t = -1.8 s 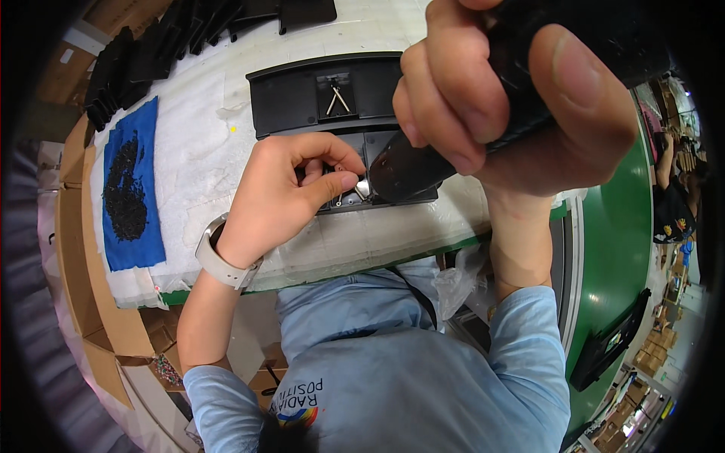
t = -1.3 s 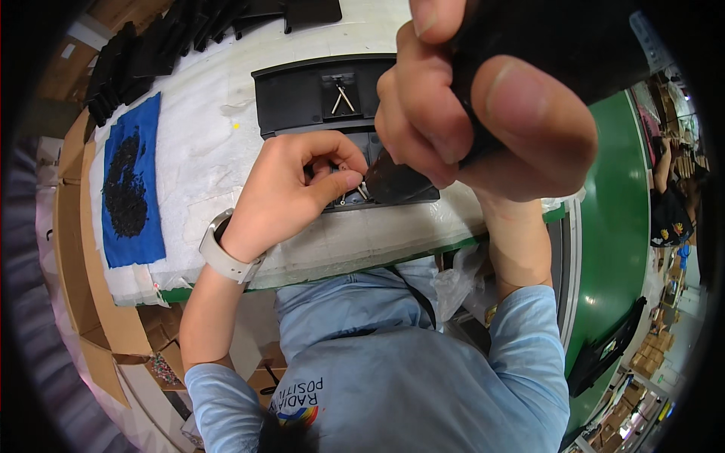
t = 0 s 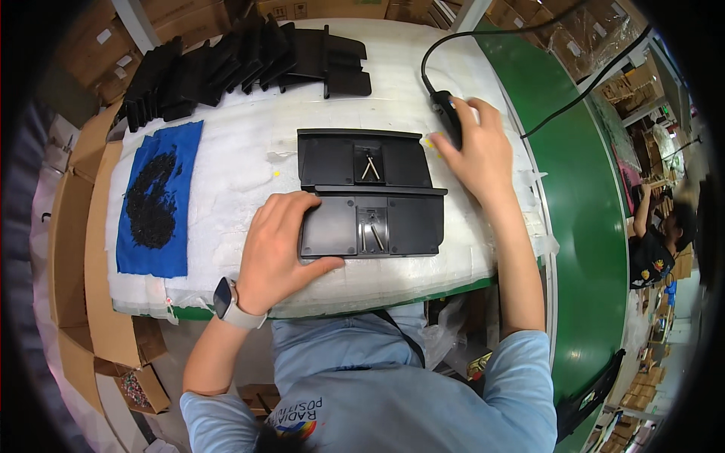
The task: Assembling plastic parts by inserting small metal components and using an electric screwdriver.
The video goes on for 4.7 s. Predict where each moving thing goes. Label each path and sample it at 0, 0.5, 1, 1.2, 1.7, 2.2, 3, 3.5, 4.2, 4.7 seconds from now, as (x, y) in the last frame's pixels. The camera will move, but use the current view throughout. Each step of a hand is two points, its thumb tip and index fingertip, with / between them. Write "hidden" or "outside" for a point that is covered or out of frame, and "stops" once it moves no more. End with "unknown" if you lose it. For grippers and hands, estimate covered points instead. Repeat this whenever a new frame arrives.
black electric screwdriver: (455, 127) (478, 143) stops
black plastic panel with springs: (372, 223) (373, 227) (370, 201) (362, 197) (317, 238) (349, 198) (587, 249) (597, 277) stops
black plastic panel with springs: (365, 160) (395, 125) (365, 235) (360, 239) (307, 271) (341, 228) (587, 240) (605, 283) stops
black plastic panel: (346, 66) (346, 66) (346, 66) (346, 66) (346, 66) (346, 66) (346, 66) (351, 65) (383, 110) (375, 182)
left hand: (332, 260)/(318, 202) (335, 261)/(322, 210) (320, 242)/(303, 188) (314, 242)/(296, 191) (298, 233)/(248, 197) (299, 228)/(256, 191) (317, 243)/(301, 201) (313, 241)/(305, 217) (318, 247)/(313, 225) (342, 226)/(329, 169)
right hand: (444, 138)/(463, 97) (432, 144)/(438, 144) (404, 249)/(400, 220) (396, 256)/(402, 222) (368, 285)/(361, 274) (383, 275)/(390, 248) (598, 209)/(617, 198) (328, 60)/(357, 37) (411, 109)/(402, 99) (408, 206)/(389, 128)

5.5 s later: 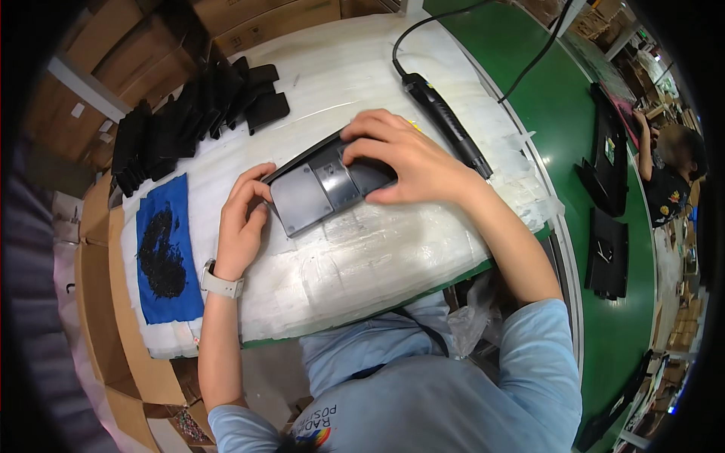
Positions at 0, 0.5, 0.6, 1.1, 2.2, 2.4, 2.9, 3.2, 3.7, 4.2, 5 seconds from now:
black plastic panel: (331, 183) (330, 209) (335, 208) (337, 207) (347, 241) stops
black plastic panel: (265, 96) (265, 96) (265, 96) (276, 124) (361, 96) (360, 106) (373, 102) (367, 103) (363, 95) stops
black plastic panel: hidden hidden hidden hidden (226, 88) (226, 88) (217, 80) (216, 79) (303, 149) (307, 171) (332, 190)
left hand: (269, 207)/(272, 197) (316, 250)/(298, 201) (319, 250)/(300, 203) (324, 253)/(305, 204) (252, 97)/(242, 70) (238, 101)/(234, 91) (215, 102)/(207, 106) (200, 96)/(190, 123) (268, 170)/(259, 151) (257, 187)/(265, 158) (309, 211)/(304, 174)
right hand: (377, 195)/(356, 165) (364, 209)/(346, 177) (330, 168)/(319, 138) (291, 148)/(267, 117) (398, 114)/(392, 93) (389, 116)/(386, 97) (403, 120)/(384, 96) (384, 141)/(370, 108) (351, 154)/(364, 74) (372, 153)/(359, 147) (374, 167)/(358, 139)

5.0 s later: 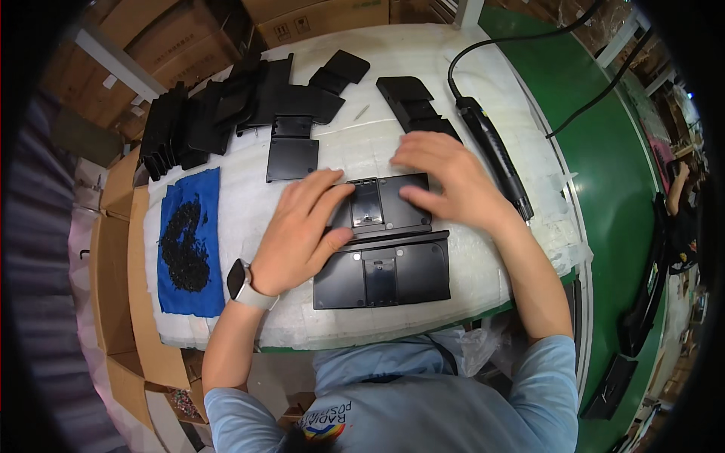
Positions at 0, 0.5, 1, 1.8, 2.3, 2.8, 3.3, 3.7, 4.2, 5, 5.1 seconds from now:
black electric screwdriver: (496, 156) (497, 158) (498, 67) (417, 99) (382, 114) (452, 73) (515, 57) (373, 75) (368, 88) (337, 79) (337, 79)
small metal spring: (361, 113) (361, 113) (361, 113) (361, 113) (361, 113) (361, 113) (356, 147) (350, 185) (348, 173) stops
left hand: (343, 226)/(343, 187) (188, 242)/(182, 244) (179, 233)/(176, 237) (342, 247)/(341, 237) (341, 238)/(337, 226) (347, 181)/(337, 151) (344, 110)/(336, 112) (343, 193)/(338, 196) (346, 192)/(338, 197) stops
right hand: (414, 189)/(403, 158) (476, 147)/(499, 141) (527, 23)/(473, 12) (557, 33)/outside (541, 22)/outside outside unknown

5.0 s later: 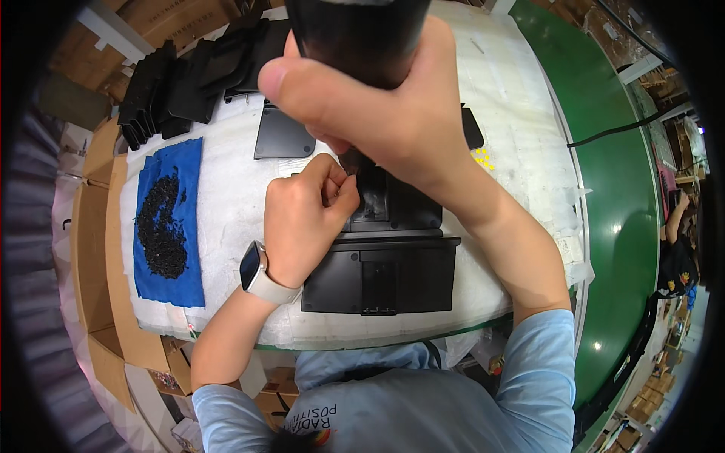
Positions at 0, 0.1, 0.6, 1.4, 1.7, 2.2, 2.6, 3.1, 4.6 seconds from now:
black electric screwdriver: (357, 51) (356, 51) (475, 60) (470, 69) (426, 64) (427, 74) (427, 75) (410, 71) (420, 57)
left hand: (349, 181)/(337, 187) (349, 181)/(336, 187) (169, 205)/(163, 202) (361, 225)/(364, 179) (353, 216)/(367, 181) (351, 215)/(372, 174) (350, 214)/(371, 178) (351, 215)/(372, 175) (355, 206)/(376, 161)
right hand: (263, 89)/(305, 73) (253, 100)/(297, 77) outside (529, 3)/outside outside outside outside (498, 18)/outside outside/(324, 4)

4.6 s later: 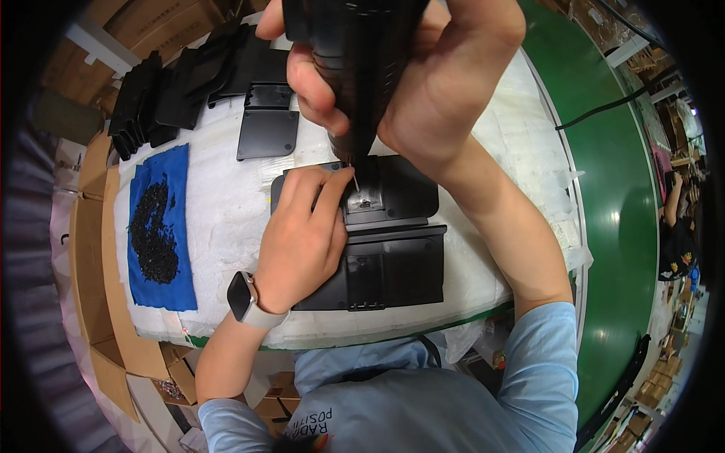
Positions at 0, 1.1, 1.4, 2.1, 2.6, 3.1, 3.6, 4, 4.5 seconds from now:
black electric screwdriver: (357, 62) (322, 66) (355, 55) (483, 27) (485, 32) (570, 99) (529, 93) (601, 77) (594, 61)
left hand: (333, 215)/(350, 169) (335, 224)/(349, 170) (321, 217)/(332, 170) (151, 219)/(144, 227) (145, 219)/(143, 219) (304, 222)/(317, 226) (316, 219)/(322, 210) (229, 104)/(219, 107) (215, 136)/(210, 140)
right hand: outside/(256, 19) outside/(256, 57) outside unknown

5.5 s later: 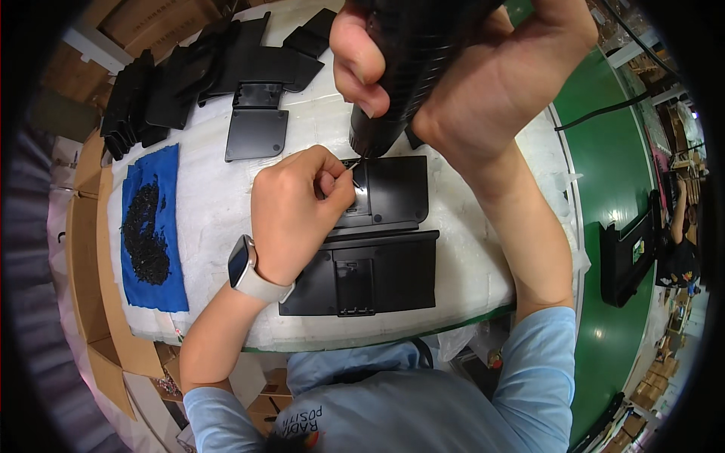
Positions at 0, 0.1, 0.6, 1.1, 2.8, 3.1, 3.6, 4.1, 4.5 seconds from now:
black electric screwdriver: (413, 57) (407, 56) (353, 69) (401, 63) (381, 24) (373, 21) (387, 33) (478, 37) (461, 49)
left hand: (343, 179)/(331, 182) (342, 178)/(330, 182) (344, 179)/(332, 181) (344, 178)/(330, 181) (341, 169)/(331, 174) (340, 168)/(330, 173) (340, 169)/(329, 175) (337, 177)/(342, 166) (346, 187)/(348, 172)

